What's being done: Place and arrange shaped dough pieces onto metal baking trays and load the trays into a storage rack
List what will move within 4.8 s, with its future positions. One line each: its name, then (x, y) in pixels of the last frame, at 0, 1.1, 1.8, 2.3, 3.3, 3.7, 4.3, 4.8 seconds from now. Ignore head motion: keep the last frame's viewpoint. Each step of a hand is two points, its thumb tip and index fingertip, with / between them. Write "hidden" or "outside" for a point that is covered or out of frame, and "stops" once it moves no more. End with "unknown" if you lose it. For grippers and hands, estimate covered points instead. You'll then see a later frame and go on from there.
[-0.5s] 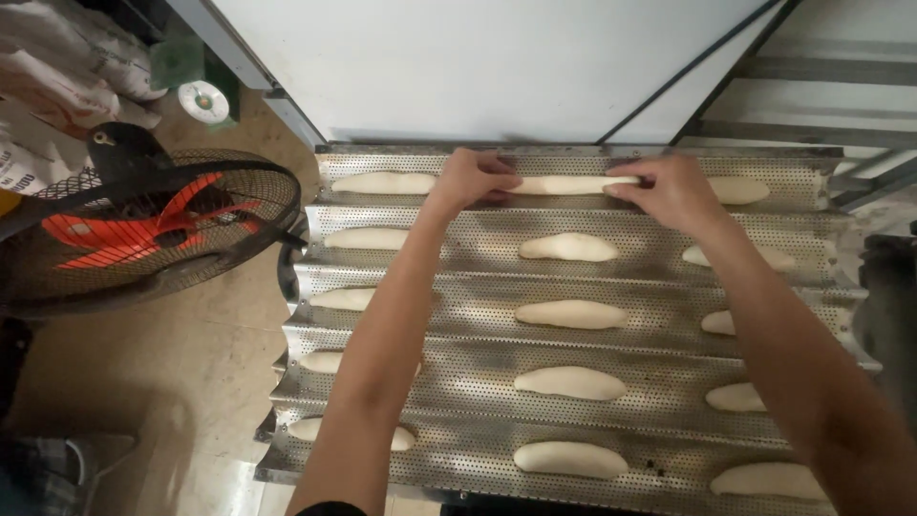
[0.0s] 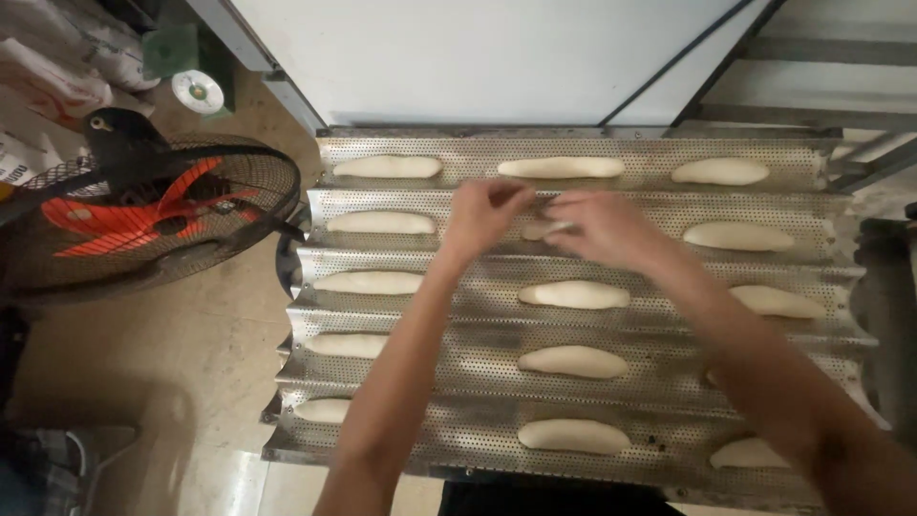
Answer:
elongated white dough piece: (575, 294) (575, 294) (575, 294) (584, 304) (559, 295) stops
elongated white dough piece: (573, 361) (573, 361) (573, 361) (573, 361) (573, 361) (550, 363) (577, 355) (558, 363)
left hand: (539, 195)/(531, 190) (528, 223)/(524, 213) (512, 236)/(507, 229) (595, 304)/(583, 296) (512, 290)/(498, 278) (537, 333)/(533, 332) (581, 362)/(572, 338) (512, 358)/(515, 347)
right hand: (553, 241)/(549, 226) (615, 245)/(610, 223) (580, 282)/(576, 265) (598, 318)/(594, 285) (609, 306)/(608, 287) (540, 385)/(539, 371) (611, 379)/(602, 337) (616, 381)/(611, 358)

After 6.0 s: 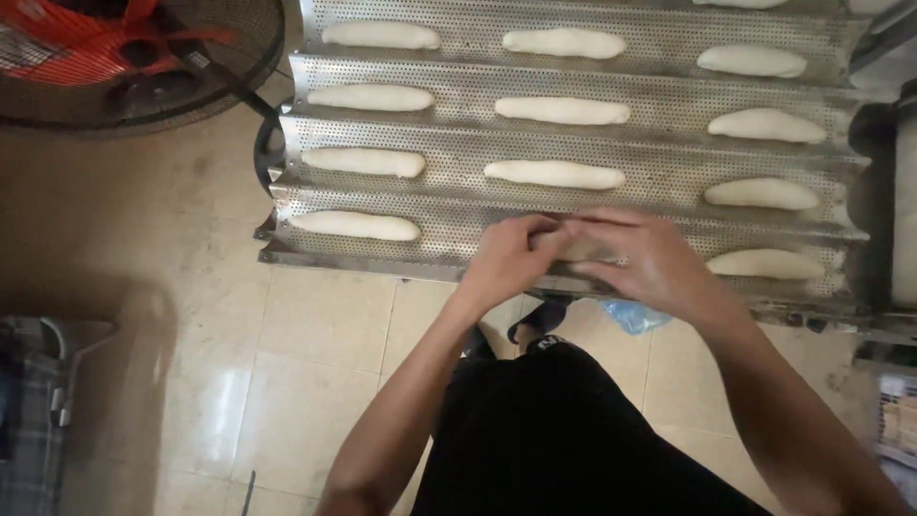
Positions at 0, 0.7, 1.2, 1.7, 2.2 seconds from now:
elongated white dough piece: (573, 247) (555, 242) (549, 240) (564, 227) (564, 227)
left hand: (575, 228)/(568, 232) (500, 246)/(501, 229) (490, 241)/(491, 232) (609, 125)/(605, 126) outside
right hand: (570, 271)/(571, 237) (608, 258)/(603, 231) (605, 258)/(605, 239) (724, 101)/(724, 87) (724, 4)/outside

